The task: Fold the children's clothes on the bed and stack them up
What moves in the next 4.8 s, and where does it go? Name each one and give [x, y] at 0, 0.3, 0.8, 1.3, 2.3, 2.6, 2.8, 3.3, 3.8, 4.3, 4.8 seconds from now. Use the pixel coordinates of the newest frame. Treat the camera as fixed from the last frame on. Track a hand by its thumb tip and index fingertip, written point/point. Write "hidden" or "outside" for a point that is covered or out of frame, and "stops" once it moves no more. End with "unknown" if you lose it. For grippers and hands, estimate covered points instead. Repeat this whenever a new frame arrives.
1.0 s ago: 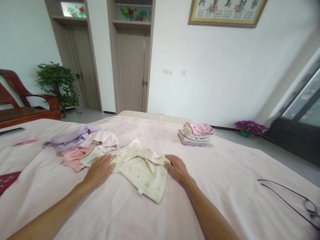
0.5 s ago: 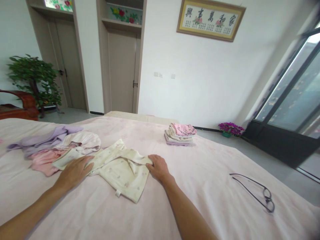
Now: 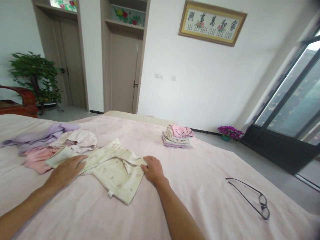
cream patterned long-sleeve shirt: [118, 172] [118, 172] [118, 172] [118, 172] [118, 169] [117, 167] [120, 167] [138, 165] [135, 162] [132, 152] [127, 167]
heap of striped, lilac and pink clothes: [56, 145] [56, 145] [56, 145] [56, 145] [56, 145] [54, 143] [54, 142] [48, 141] [52, 143] stops
left hand: [85, 163]/[87, 158] [85, 163]/[87, 158] [85, 163]/[87, 158] [85, 162]/[87, 158] [91, 159]/[98, 155] [93, 149]/[99, 145] [79, 146]/[88, 146] [76, 146]/[83, 146] [114, 154]/[113, 153] [109, 138]/[110, 137] [108, 117]/[109, 121]
right hand: [143, 166]/[143, 160] [143, 165]/[143, 160] [143, 165]/[143, 160] [143, 164]/[143, 160] [141, 164]/[141, 157] [146, 158]/[145, 161] [157, 153]/[156, 156] [173, 155]/[173, 155] [137, 156]/[134, 156] [175, 134]/[177, 132] [182, 141]/[179, 138]

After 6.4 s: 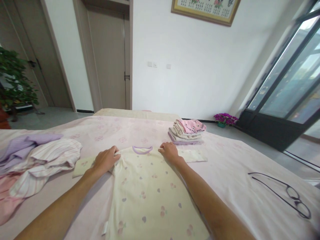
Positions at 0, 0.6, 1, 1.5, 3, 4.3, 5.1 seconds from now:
cream patterned long-sleeve shirt: [149, 189] [147, 183] [146, 185] [146, 185] [143, 178] [143, 181] [151, 177]
left hand: [119, 155]/[118, 154] [140, 150]/[141, 144] [143, 174]/[142, 158] [129, 218]/[136, 190] [89, 154]/[93, 153] [89, 150]/[92, 147] [169, 151]/[168, 144]
right hand: [160, 149]/[162, 149] [155, 151]/[155, 143] [154, 168]/[154, 156] [160, 210]/[154, 186] [166, 201]/[161, 184] [167, 199]/[162, 182] [203, 151]/[206, 154]

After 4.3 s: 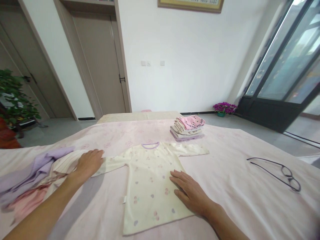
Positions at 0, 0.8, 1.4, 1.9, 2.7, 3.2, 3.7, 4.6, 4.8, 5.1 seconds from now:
cream patterned long-sleeve shirt: [153, 179] [160, 174] [155, 177] stops
heap of striped, lilac and pink clothes: [46, 176] [46, 176] [46, 176] [46, 176] [46, 176] [45, 177] [25, 185] [41, 179] stops
left hand: [102, 159]/[104, 155] [173, 149]/[171, 142] [179, 154]/[175, 146] [181, 155]/[177, 146] [171, 150]/[170, 143] [98, 155]/[97, 159] [81, 161]/[78, 166] [102, 164]/[99, 166] [91, 168]/[91, 165] [118, 162]/[120, 155]
right hand: [177, 192]/[170, 178] [204, 145]/[207, 146] [209, 147]/[211, 142] [183, 151]/[181, 144] [200, 152]/[203, 146] [201, 152]/[201, 147] [201, 151]/[203, 146] [160, 151]/[157, 147] [142, 153]/[140, 148] [133, 154]/[133, 148]

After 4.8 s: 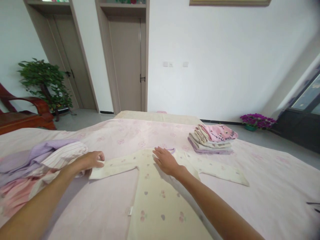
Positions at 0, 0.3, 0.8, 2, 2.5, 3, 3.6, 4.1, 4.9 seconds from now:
left hand: [102, 164]/[102, 160] [128, 164]/[132, 156] [118, 178]/[123, 166] [126, 165]/[128, 158] [121, 164]/[119, 154] [120, 163]/[118, 155] [160, 156]/[156, 149] [160, 158]/[156, 149] [152, 200]/[149, 181]
right hand: [155, 159]/[153, 152] [145, 158]/[146, 150] [145, 157]/[147, 149] [145, 159]/[145, 150] [152, 154]/[154, 146] [168, 145]/[171, 141] unknown

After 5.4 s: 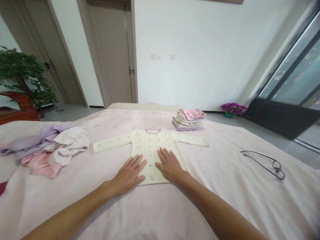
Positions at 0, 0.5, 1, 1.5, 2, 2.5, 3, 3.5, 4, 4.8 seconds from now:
cream patterned long-sleeve shirt: [154, 155] [153, 155] [154, 156] [154, 158] [157, 158] [163, 158] [164, 159] [164, 159] [163, 159] [160, 155]
left hand: [144, 177]/[147, 162] [102, 143]/[100, 140] [114, 133]/[113, 133] [124, 148]/[123, 150] [129, 171]/[128, 171] [144, 169]/[147, 165] [145, 151]/[148, 149] [157, 162]/[153, 150] [147, 145]/[150, 143] [145, 132]/[144, 133]
right hand: [156, 163]/[158, 151] [158, 161]/[158, 152] [135, 142]/[135, 140] [142, 135]/[142, 132] [160, 126]/[160, 125] [168, 124]/[169, 124] [170, 131]/[172, 130] [172, 132]/[173, 131] [170, 132]/[170, 131] [151, 164]/[148, 164]

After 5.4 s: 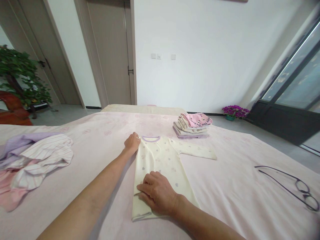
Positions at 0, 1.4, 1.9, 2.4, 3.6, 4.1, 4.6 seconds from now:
cream patterned long-sleeve shirt: [158, 171] [160, 174] [163, 179] [160, 177] [153, 177] [156, 177] [155, 174]
left hand: [139, 139]/[139, 136] [156, 166]/[156, 156] [156, 141]/[160, 143] [147, 138]/[146, 136] [134, 137]/[134, 134] [150, 145]/[152, 143] [169, 179]/[175, 181]
right hand: [139, 196]/[141, 193] [211, 153]/[212, 152] [169, 144]/[168, 139] [185, 185]/[184, 168] [164, 175]/[163, 160] [171, 144]/[166, 140] [167, 139]/[165, 140]

